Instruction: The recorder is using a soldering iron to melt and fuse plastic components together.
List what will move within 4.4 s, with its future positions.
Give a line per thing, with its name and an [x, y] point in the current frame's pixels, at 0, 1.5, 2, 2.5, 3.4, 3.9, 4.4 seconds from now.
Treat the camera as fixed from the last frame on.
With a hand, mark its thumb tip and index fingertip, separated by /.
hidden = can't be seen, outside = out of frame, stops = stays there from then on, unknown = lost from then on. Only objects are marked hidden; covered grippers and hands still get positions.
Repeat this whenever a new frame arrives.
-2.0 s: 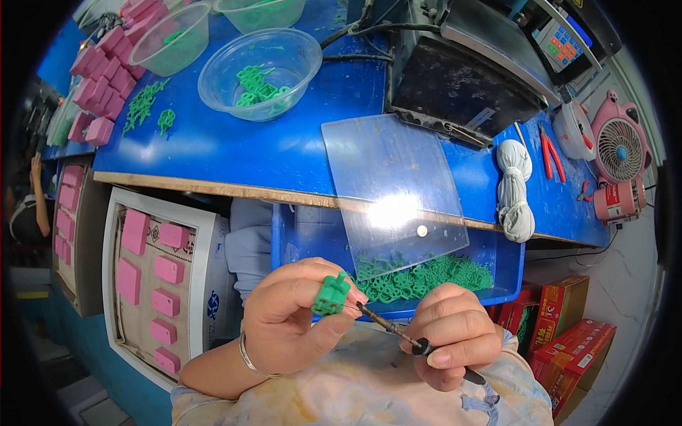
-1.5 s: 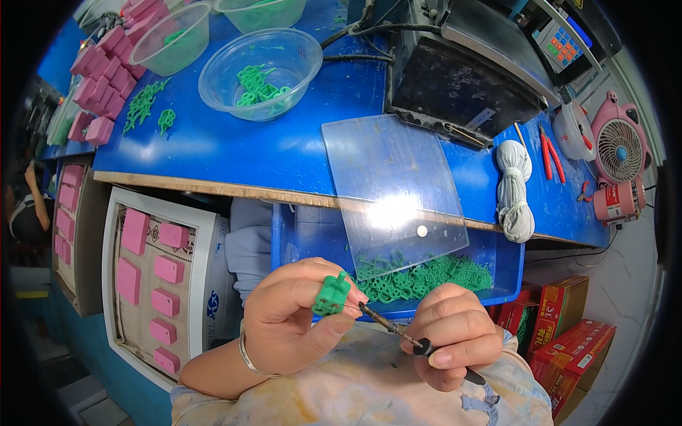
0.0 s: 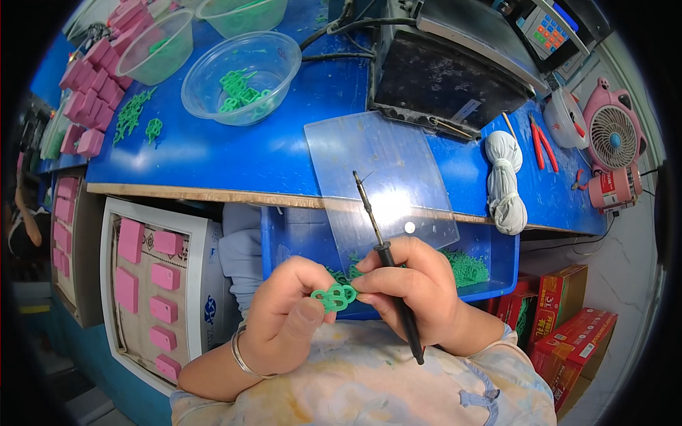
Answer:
black-handled soldering iron: [385, 252] [404, 263] [402, 260] [402, 260] [412, 256] stops
green openwork plastic component: [335, 297] [342, 304] [342, 306] [345, 303] [350, 294] stops
left hand: [316, 307]/[329, 287] [351, 320]/[343, 284] [350, 321]/[343, 288] [350, 322]/[341, 281] [360, 328]/[341, 263] [348, 318]/[340, 272] [348, 317]/[340, 279]
right hand: [357, 297]/[363, 279] [365, 303]/[370, 286] [363, 300]/[371, 283] [364, 299]/[371, 281] [368, 293]/[378, 278] stops

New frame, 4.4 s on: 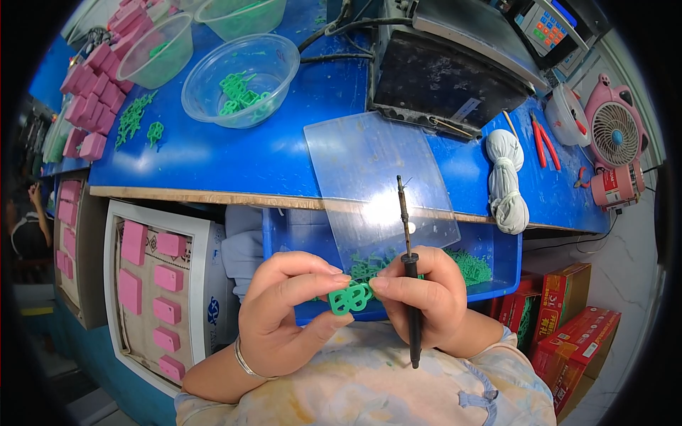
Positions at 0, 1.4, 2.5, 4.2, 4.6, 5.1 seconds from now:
black-handled soldering iron: [410, 261] [404, 267] [405, 264] [415, 287] [416, 294] [398, 258]
green openwork plastic component: [350, 298] [343, 309] [345, 300] [275, 78] stops
green openwork plastic component: hidden hidden hidden [261, 265] [276, 277] [338, 268]
left hand: [348, 318]/[339, 280] [357, 330]/[352, 286] [351, 310]/[353, 279] [238, 249]/[252, 235] [308, 273]/[306, 268] [264, 285]/[330, 217]
right hand: [372, 295]/[375, 282] [368, 311]/[369, 290] [365, 313]/[371, 289] [418, 307]/[413, 296] [400, 328]/[396, 316] [341, 313]/[364, 280]

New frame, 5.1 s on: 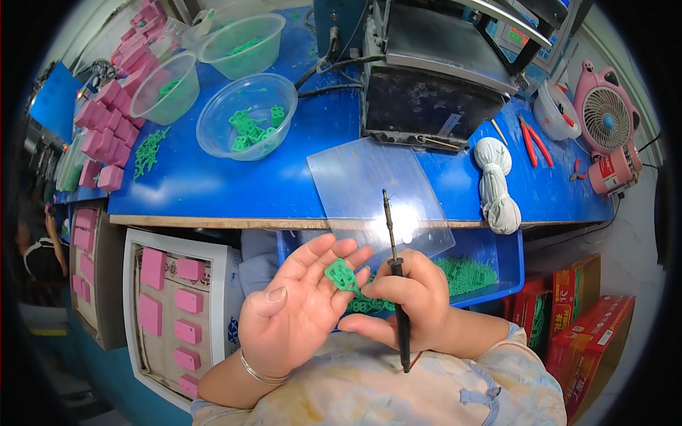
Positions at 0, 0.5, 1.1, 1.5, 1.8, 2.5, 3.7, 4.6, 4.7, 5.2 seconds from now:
black-handled soldering iron: [395, 265] [398, 260] [396, 250] [433, 268] [432, 333] [432, 332] [425, 326] [423, 325] stops
green openwork plastic component: [342, 276] [341, 277] [362, 308] [354, 309] [347, 301] [348, 294] [343, 295] stops
left hand: [280, 291]/[333, 233] [298, 308]/[332, 236] [343, 311]/[346, 305] [347, 321]/[362, 284] [331, 311]/[359, 276] [329, 301]/[356, 262] [325, 299]/[350, 269] stops
right hand: [348, 316]/[366, 286] [358, 296]/[370, 276] [376, 294]/[385, 280] [445, 319]/[409, 281] [431, 358]/[416, 349] [429, 354]/[445, 337] [422, 348]/[440, 329] [419, 348]/[435, 331] stops

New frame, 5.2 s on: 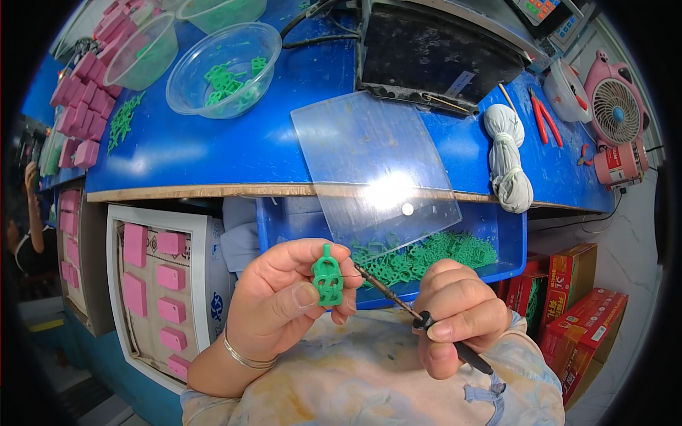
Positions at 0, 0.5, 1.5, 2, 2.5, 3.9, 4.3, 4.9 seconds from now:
black-handled soldering iron: [422, 319] [419, 319] [424, 310] [427, 329] [423, 329] [444, 328] [437, 308] [445, 295]
left hand: [304, 288]/[337, 248] [304, 288]/[337, 248] [310, 307]/[344, 257] [304, 289]/[328, 248] [303, 292]/[328, 250] [307, 289]/[330, 249] [310, 294]/[333, 250] [308, 296]/[326, 251]
right hand: [417, 346]/[436, 330] [417, 343]/[432, 327] [416, 337]/[439, 318] [423, 352]/[441, 337] [419, 353]/[439, 336] [432, 354]/[459, 338] [425, 338]/[449, 319] [427, 330]/[450, 311]

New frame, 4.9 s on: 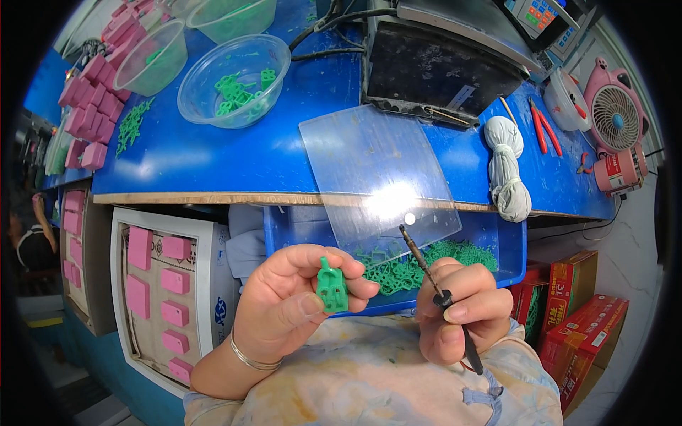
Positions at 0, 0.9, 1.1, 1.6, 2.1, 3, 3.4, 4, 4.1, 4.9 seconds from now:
black-handled soldering iron: [443, 299] [441, 293] [440, 293] [439, 293] [447, 269] [387, 252] [401, 249] stops
green openwork plastic component: [331, 289] [335, 286] [337, 286] [339, 286] [344, 280] [345, 303] [350, 289] stops
left hand: [314, 299]/[331, 257] [319, 297]/[336, 255] [325, 298]/[337, 254] [327, 305]/[338, 260] [335, 297]/[349, 248] [336, 281]/[353, 243] [354, 318]/[354, 257] [358, 317]/[358, 274] stops
right hand: [426, 333]/[449, 314] [426, 331]/[438, 310] [424, 329]/[438, 310] [423, 330]/[436, 310] [411, 310]/[418, 287] [370, 293]/[368, 275] [376, 290]/[377, 274] [373, 292]/[374, 276] unknown

